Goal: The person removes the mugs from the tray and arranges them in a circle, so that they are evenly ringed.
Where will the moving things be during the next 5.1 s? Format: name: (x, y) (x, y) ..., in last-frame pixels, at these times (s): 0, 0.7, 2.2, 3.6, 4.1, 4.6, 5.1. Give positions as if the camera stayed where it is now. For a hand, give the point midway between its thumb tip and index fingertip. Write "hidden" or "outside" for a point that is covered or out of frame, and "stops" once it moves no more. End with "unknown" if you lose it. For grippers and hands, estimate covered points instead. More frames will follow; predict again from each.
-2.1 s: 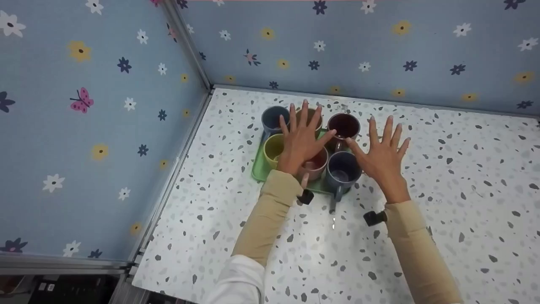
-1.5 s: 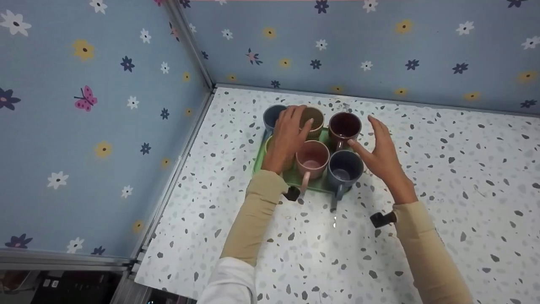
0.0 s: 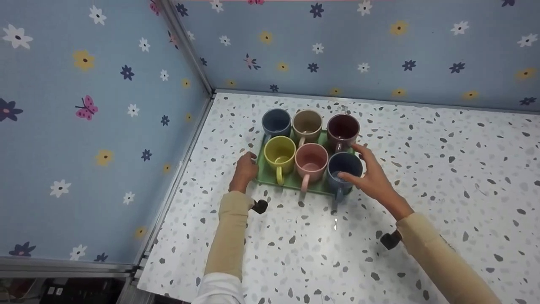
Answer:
blue mug: (343, 171) (342, 171) (369, 159) (431, 149) (443, 151) stops
right hand: (339, 155) (335, 163) (365, 149) (429, 138) (441, 140) stops

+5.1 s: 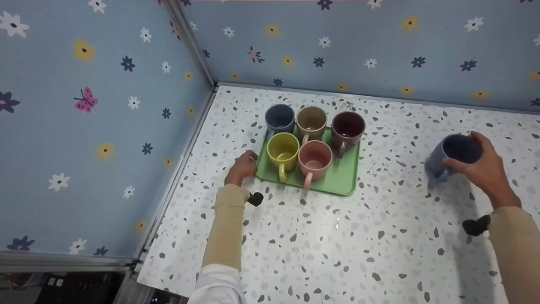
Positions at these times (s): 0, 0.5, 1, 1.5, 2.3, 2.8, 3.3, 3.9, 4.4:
right hand: (452, 141) (454, 140) (453, 139) (445, 131) (414, 125) (390, 123) (374, 124) (357, 123) unknown

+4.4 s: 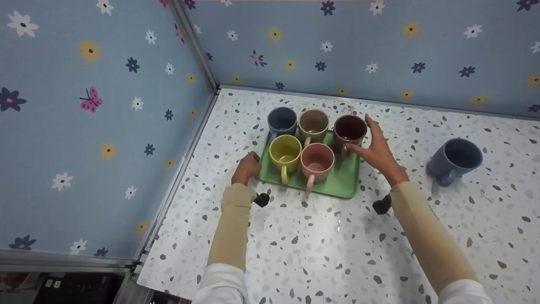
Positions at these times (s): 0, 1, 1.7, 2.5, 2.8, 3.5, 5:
maroon mug: (349, 133) (348, 132) (357, 133) (388, 145) (402, 153) (425, 167) (451, 185)

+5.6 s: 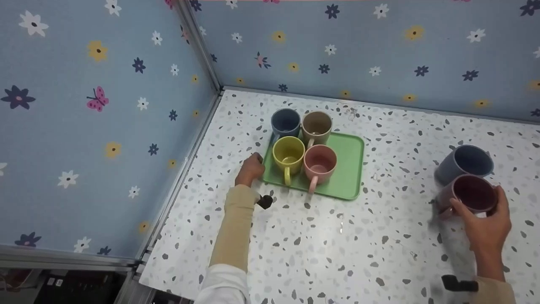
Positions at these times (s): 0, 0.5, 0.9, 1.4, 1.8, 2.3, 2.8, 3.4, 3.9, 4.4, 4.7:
right hand: (469, 189) (477, 192) (482, 193) (482, 193) (481, 193) (485, 186) (459, 169) (419, 156) (400, 152) (384, 151) (376, 151)

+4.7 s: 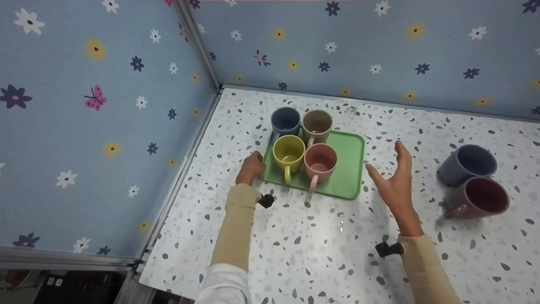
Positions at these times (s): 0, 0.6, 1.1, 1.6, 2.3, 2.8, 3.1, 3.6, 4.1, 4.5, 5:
pink mug: (320, 162) (320, 162) (320, 162) (320, 162) (320, 161) (320, 162) (323, 164) (340, 165) (358, 169) (373, 174) (389, 180)
right hand: (376, 150) (361, 153) (346, 155) (333, 156) (314, 156) (315, 155) (318, 157) (337, 158) (355, 163) (369, 168) (388, 172)

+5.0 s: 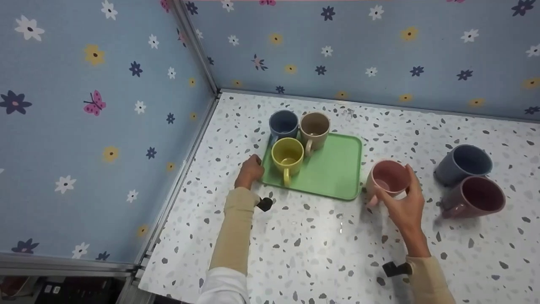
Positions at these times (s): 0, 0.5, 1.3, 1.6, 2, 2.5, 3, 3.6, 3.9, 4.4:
pink mug: (387, 181) (402, 187) (420, 199) (426, 204) (426, 209) (433, 214) (441, 219) (453, 224) (455, 226) (459, 226)
right hand: (386, 173) (401, 180) (418, 192) (422, 197) (424, 202) (430, 208) (440, 213) (450, 217) (453, 219) (458, 220)

